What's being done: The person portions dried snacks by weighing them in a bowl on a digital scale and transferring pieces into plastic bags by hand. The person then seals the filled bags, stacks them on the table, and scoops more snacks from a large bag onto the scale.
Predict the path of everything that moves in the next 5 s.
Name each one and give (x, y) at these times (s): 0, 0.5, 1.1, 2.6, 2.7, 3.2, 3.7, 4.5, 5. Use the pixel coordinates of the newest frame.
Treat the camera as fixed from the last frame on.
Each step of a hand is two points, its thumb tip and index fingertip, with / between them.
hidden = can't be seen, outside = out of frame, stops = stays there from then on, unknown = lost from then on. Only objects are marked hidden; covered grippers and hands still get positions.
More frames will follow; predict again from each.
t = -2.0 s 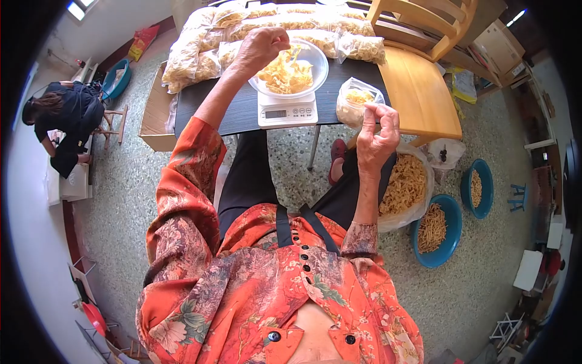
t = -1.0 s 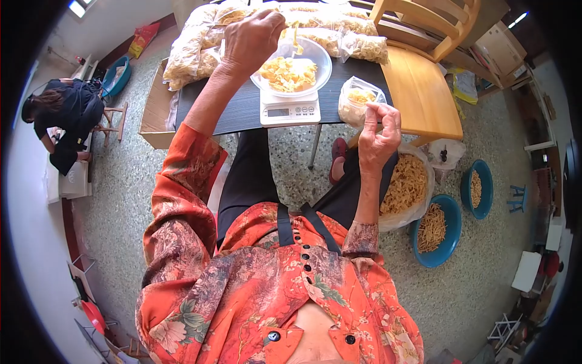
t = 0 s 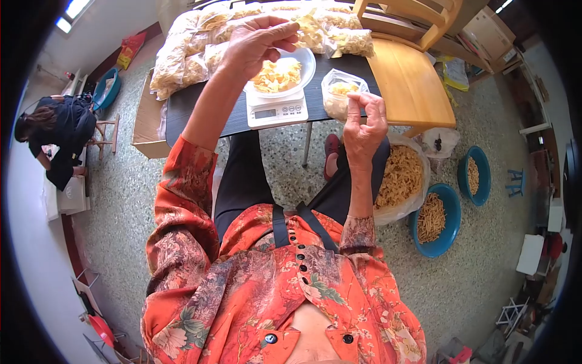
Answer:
small clear zip bag of snacks: (342, 95) (346, 99) (346, 113) (343, 97) (343, 97) (339, 92) (351, 101) (355, 104) (349, 98)
pinch of dried snack strips: (307, 33) (350, 74) hidden hidden hidden hidden hidden hidden hidden
pinch of dried snack strips: hidden hidden hidden (273, 65) (271, 61) (293, 53) (359, 75) (363, 94) hidden
left hand: (292, 25)/(293, 28) (336, 72)/(336, 64) (347, 100)/(346, 97) (267, 61)/(264, 59) (262, 57)/(266, 53) (282, 54)/(289, 50) (340, 79)/(347, 75) (352, 95)/(352, 94) (262, 83)/(269, 72)

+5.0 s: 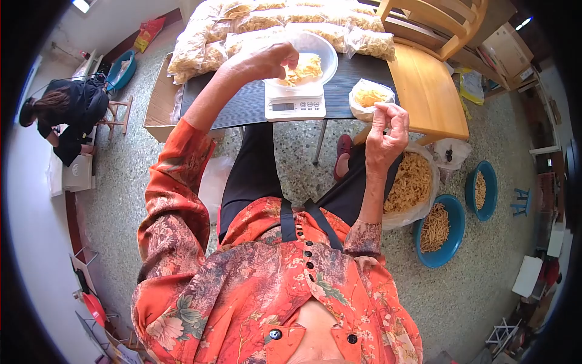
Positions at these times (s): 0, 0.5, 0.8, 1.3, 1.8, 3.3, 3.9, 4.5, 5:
small clear zip bag of snacks: (369, 99) (366, 99) (366, 98) (365, 99) (371, 104) (362, 98) (363, 98) (381, 102) (377, 99)
pinch of dried snack strips: hidden hidden (285, 34) (369, 71) (376, 93) hidden hidden hidden hidden
pinch of dried snack strips: hidden hidden hidden hidden hidden (310, 63) (315, 41) (380, 100) (375, 100)
left hand: (283, 76)/(291, 66) (290, 61)/(290, 58) (286, 41)/(281, 40) (363, 78)/(359, 77) (368, 93)/(373, 85) (299, 62)/(299, 61) (303, 34)/(306, 34) (369, 104)/(369, 99) (365, 97)/(359, 90)

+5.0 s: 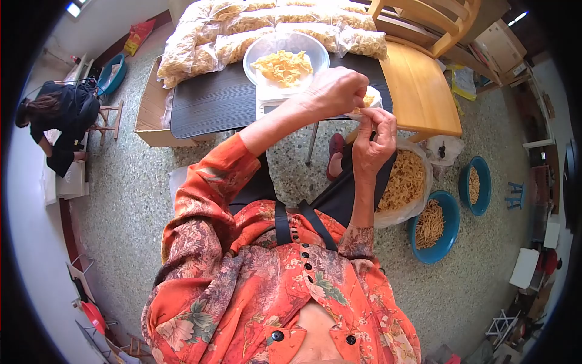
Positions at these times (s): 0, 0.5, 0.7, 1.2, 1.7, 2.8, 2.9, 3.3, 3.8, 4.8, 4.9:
small clear zip bag of snacks: (370, 100) (356, 99) (355, 99) (355, 99) (354, 99) (356, 101) (355, 101) (353, 101) (352, 100) (362, 104) (363, 106)
pinch of dried snack strips: hidden hidden hidden (274, 56) (332, 63) hidden hidden hidden hidden hidden hidden
left hand: (357, 98)/(351, 90) (261, 69)/(269, 60) (265, 65)/(271, 63) (266, 55)/(267, 51) (329, 66)/(328, 62) (339, 82)/(342, 75) (304, 57)/(303, 52) (274, 67)/(287, 61) (280, 56)/(281, 56) (361, 98)/(362, 90) (363, 101)/(364, 94)

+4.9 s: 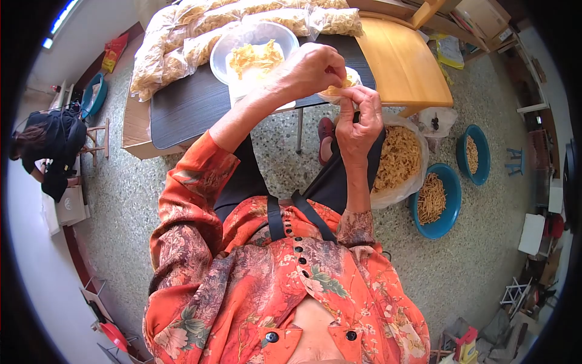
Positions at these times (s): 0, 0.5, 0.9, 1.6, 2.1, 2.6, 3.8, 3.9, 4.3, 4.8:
small clear zip bag of snacks: (340, 87) (351, 76) (349, 73) (341, 83) (341, 79) (337, 78) (336, 62) (339, 63) (335, 73) (333, 73)
left hand: (339, 82)/(340, 74) (350, 63)/(348, 58) (350, 59)/(346, 52) (331, 79)/(352, 61) (319, 75)/(322, 59) (336, 54)/(337, 54) (340, 90)/(334, 75) (341, 91)/(335, 74) (279, 51)/(280, 46) (268, 56)/(275, 46)
right hand: (342, 94)/(345, 93) (369, 76)/(371, 75) (383, 58)/(383, 55) (377, 74)/(373, 68) (350, 78)/(362, 70) (360, 63)/(359, 58) (353, 74)/(354, 71) (355, 74)/(355, 70) (356, 76)/(357, 73) (351, 77)/(353, 74)

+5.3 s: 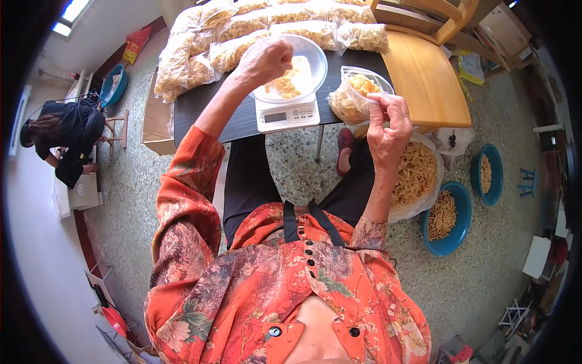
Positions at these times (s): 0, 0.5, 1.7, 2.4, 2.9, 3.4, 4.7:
pinch of dried snack strips: (290, 69) (328, 48) hidden hidden hidden hidden hidden
pinch of dried snack strips: hidden hidden hidden (293, 81) (295, 79) (286, 47) hidden
left hand: (286, 65)/(283, 62) (321, 51)/(321, 50) (281, 85)/(284, 69) (289, 86)/(291, 75) (285, 75)/(287, 76) (280, 42)/(281, 39) (352, 92)/(351, 91)
right hand: (372, 101)/(375, 98) (366, 102)/(367, 98) (362, 102)/(365, 101) (361, 104)/(363, 103) (361, 103)/(363, 102) (361, 103)/(364, 100) (354, 112)/(355, 106)

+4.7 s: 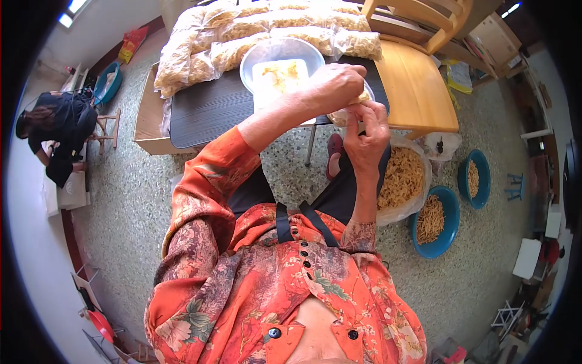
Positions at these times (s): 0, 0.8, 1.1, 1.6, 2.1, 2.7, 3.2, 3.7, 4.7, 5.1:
pinch of dried snack strips: hidden hidden hidden hidden (298, 47) (365, 100) hidden hidden hidden hidden
left hand: (348, 95)/(348, 94) (294, 83)/(296, 63) (301, 87)/(299, 67) (288, 69)/(289, 69) (288, 35)/(292, 31) (357, 97)/(362, 93) (352, 101)/(354, 100) (283, 72)/(298, 57) (285, 80)/(291, 78) (286, 73)/(288, 69)

